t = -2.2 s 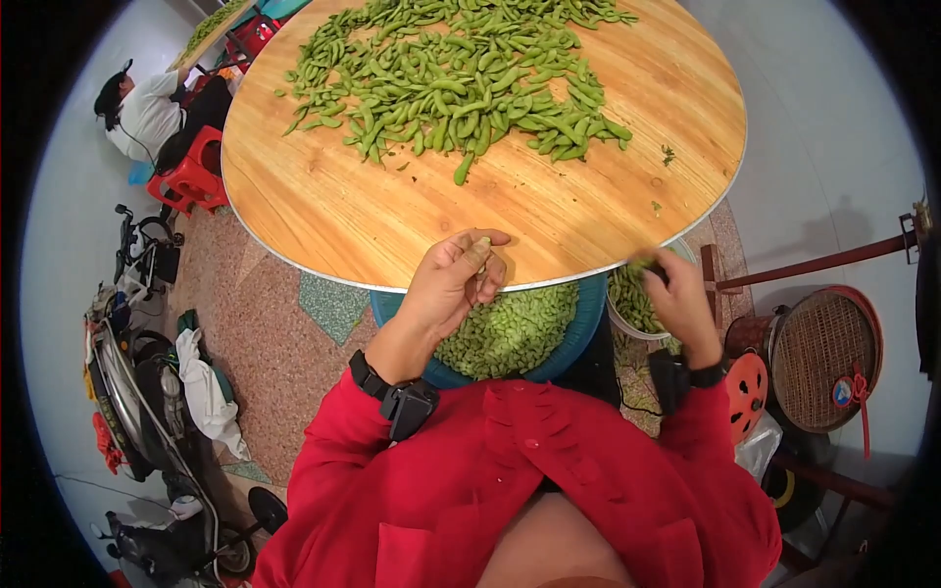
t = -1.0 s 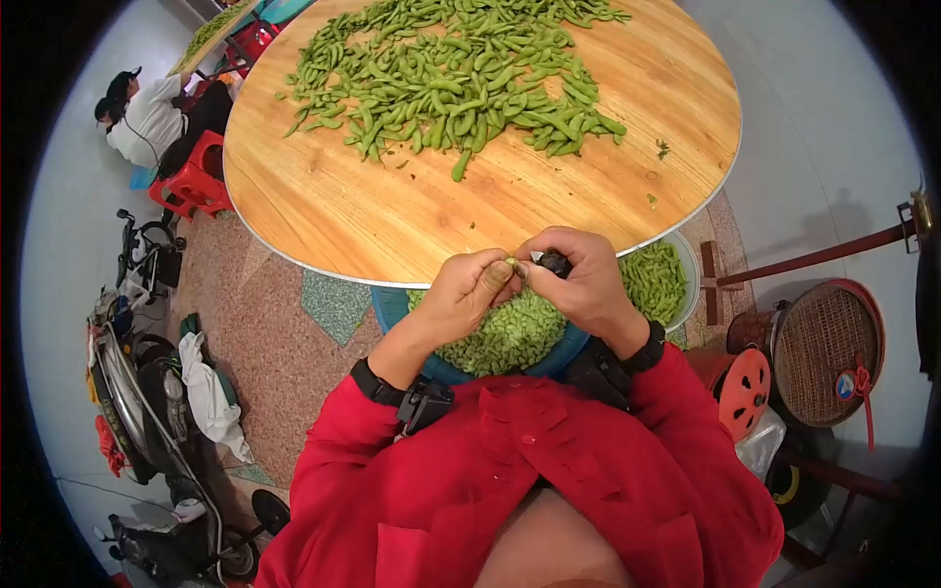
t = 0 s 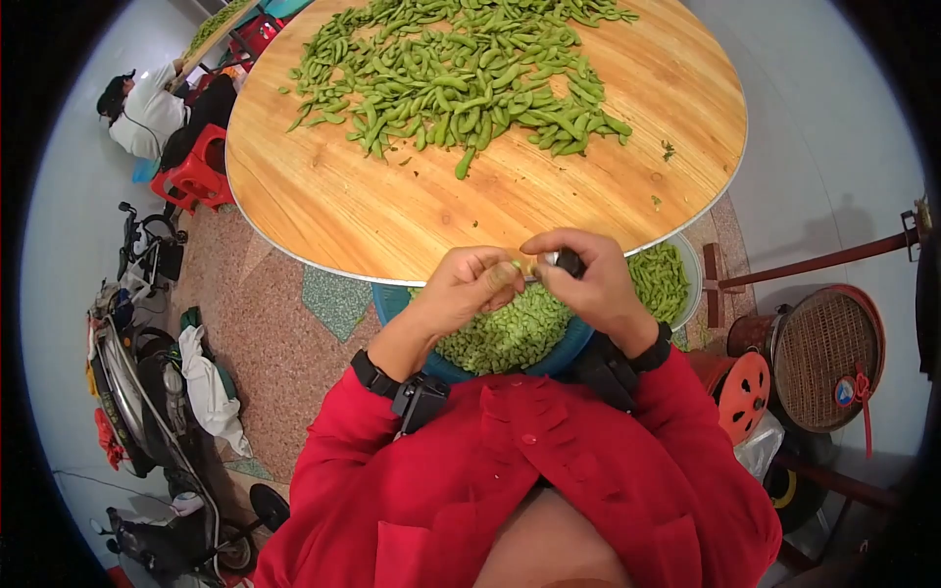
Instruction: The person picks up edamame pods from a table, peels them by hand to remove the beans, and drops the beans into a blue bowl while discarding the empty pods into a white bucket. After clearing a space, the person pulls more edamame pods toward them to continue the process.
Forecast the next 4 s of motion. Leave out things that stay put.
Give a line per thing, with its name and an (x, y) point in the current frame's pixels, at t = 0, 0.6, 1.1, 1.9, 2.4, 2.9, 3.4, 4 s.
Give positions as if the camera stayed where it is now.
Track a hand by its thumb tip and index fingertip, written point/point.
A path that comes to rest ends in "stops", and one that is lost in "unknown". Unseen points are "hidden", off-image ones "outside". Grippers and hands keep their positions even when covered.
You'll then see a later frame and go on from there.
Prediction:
small edamame pod piece: (520, 268) (532, 276) (522, 286) (517, 280) (514, 270) (519, 272) hidden hidden
green edamame pod: (465, 163) (465, 163) (465, 163) (465, 163) (465, 163) (465, 163) (465, 163) (476, 179)
small black-handled peeling blade: (562, 262) (563, 279) (555, 289) (552, 276) (549, 275) (559, 269) (689, 292) (546, 235)
left hand: (515, 266)/(524, 286) (528, 278)/(529, 287) (507, 287)/(518, 298) (501, 284)/(503, 293) (505, 266)/(513, 278) (502, 278)/(517, 278) (479, 314)/(498, 309) (479, 190)/(475, 199)
right hand: (539, 272)/(531, 258) (545, 285)/(540, 269) (536, 293)/(534, 279) (535, 282)/(527, 277) (532, 274)/(529, 267) (539, 273)/(533, 267) (684, 296)/(692, 273) (549, 236)/(533, 221)

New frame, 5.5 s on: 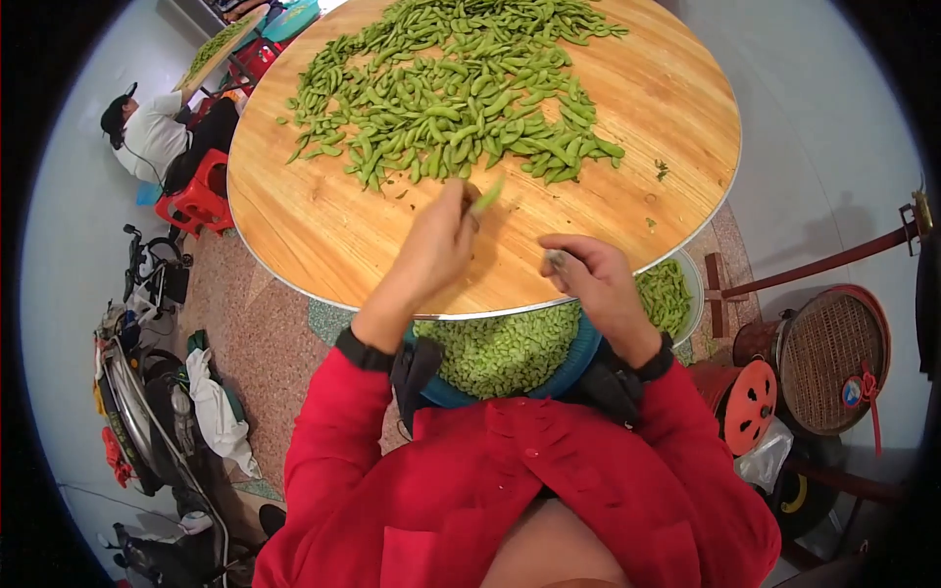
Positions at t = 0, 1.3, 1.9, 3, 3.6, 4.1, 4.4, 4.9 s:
green edamame pod: (487, 198) (493, 254) (489, 272) (491, 259) (501, 253) (501, 265) stops
small black-handled peeling blade: (556, 259) (513, 269) (512, 280) (526, 261) (511, 265) (513, 278) stops
left hand: (472, 212)/(471, 203) (485, 261)/(479, 262) (487, 257)/(491, 276) (478, 271)/(499, 266) (489, 273)/(489, 276) (480, 268)/(491, 283) (487, 274)/(495, 291) (500, 279)/(481, 270)
right hand: (558, 256)/(543, 247) (508, 270)/(499, 272) (511, 280)/(502, 283) (509, 260)/(505, 262) (509, 263)/(500, 271) (510, 277)/(498, 276) (509, 281)/(500, 281) (510, 275)/(497, 274)

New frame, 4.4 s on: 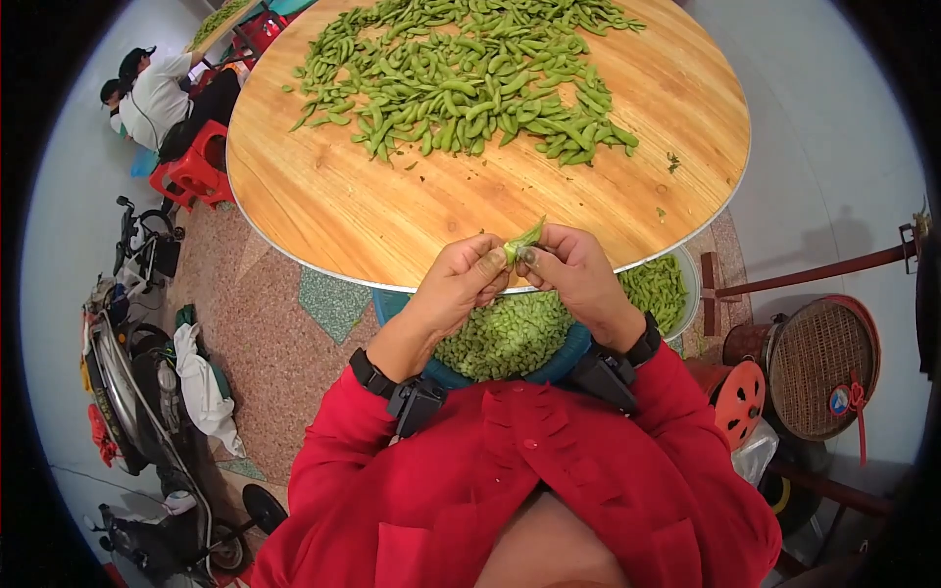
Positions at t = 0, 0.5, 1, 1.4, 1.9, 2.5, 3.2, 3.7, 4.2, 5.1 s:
green edamame pod: (523, 241) (524, 236) (517, 253) (527, 274) (531, 256) (547, 262) (548, 260) (539, 266) (531, 272) hidden
small black-handled peeling blade: (531, 254) (535, 249) (538, 266) (549, 284) (549, 273) (557, 279) (559, 277) (553, 278) (549, 281) (688, 163)
left hand: (503, 248)/(510, 266) (515, 254)/(496, 244) (497, 240)/(498, 262) (478, 240)/(485, 275) (496, 251)/(499, 292) (498, 249)/(505, 290) (495, 251)/(509, 288) (484, 251)/(496, 263) (504, 271)/(507, 276) (500, 339)/(518, 315)
right hand: (526, 256)/(516, 256) (526, 251)/(513, 248) (526, 268)/(521, 269) (540, 288)/(546, 285) (524, 280)/(526, 273) (535, 284)/(531, 265) (526, 281)/(531, 263) (521, 284)/(524, 267) (520, 284)/(528, 276) (698, 162)/(692, 135)

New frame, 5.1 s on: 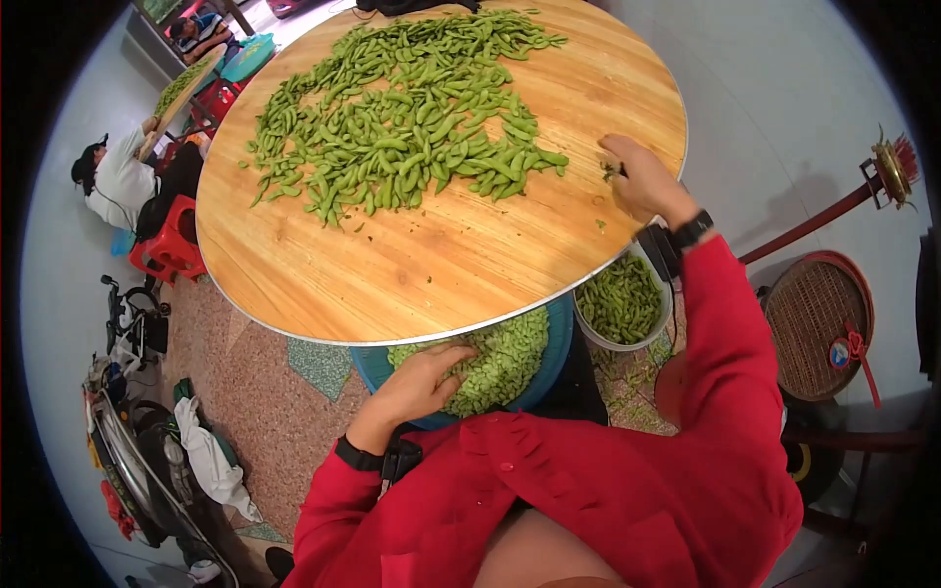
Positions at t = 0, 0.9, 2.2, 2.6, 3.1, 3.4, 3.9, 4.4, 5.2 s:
green edamame pod: hidden hidden hidden (375, 262) (428, 286) (423, 300) (426, 314) (432, 311) (429, 323)
bunch of edamame pods: (431, 129) (395, 135) (410, 194) stops
small black-handled peeling blade: (615, 169) hidden (501, 290) (436, 294) (439, 290) (439, 313) (442, 331) (444, 325) (449, 343)
left hand: (461, 376)/(474, 351) (386, 291)/(394, 292) (354, 197)/(343, 190) (363, 249)/(379, 257) (417, 299)/(419, 296) (417, 311)/(419, 314) (418, 325)/(424, 328) (434, 337)/(416, 323) (426, 344)/(431, 341)
right hand: (625, 166)/(613, 141) (416, 134)/(389, 124) (502, 298)/(490, 289) (437, 297)/(416, 281) (439, 292)/(430, 294) (443, 312)/(430, 309) (441, 331)/(432, 328) (444, 323)/(438, 324) (451, 346)/(441, 337)

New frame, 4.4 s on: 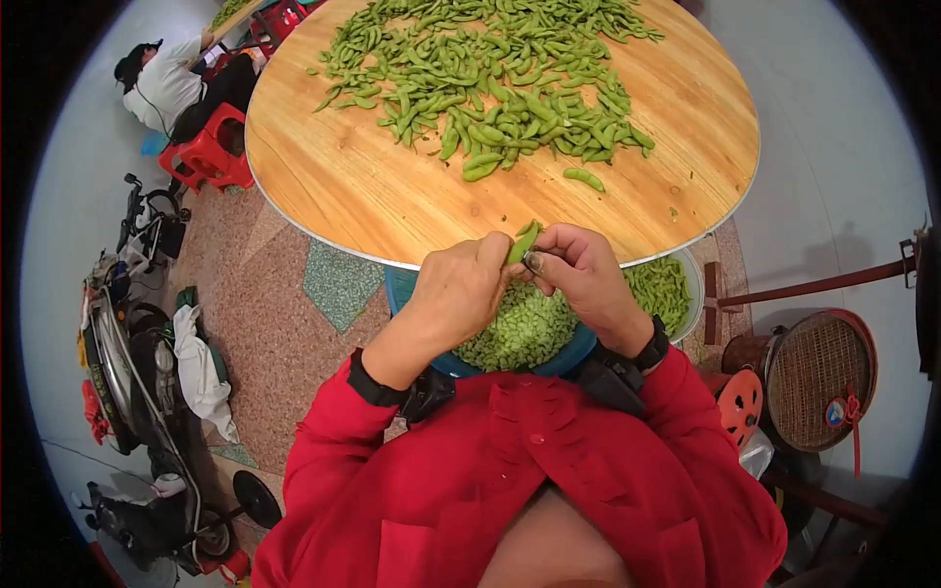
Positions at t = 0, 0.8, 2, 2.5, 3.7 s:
green edamame pod: (522, 244) (514, 256) (543, 239) (546, 221) (539, 249)
small black-handled peeling blade: (532, 260) (535, 280) (564, 258) (549, 248) (553, 272)
left hand: (516, 271)/(501, 252) (501, 278)/(507, 277) (513, 251)/(512, 242) (532, 262)/(516, 259) (537, 280)/(512, 271)
right hand: (533, 258)/(525, 259) (535, 284)/(528, 271) (565, 254)/(543, 250) (551, 248)/(538, 230) (555, 269)/(544, 270)

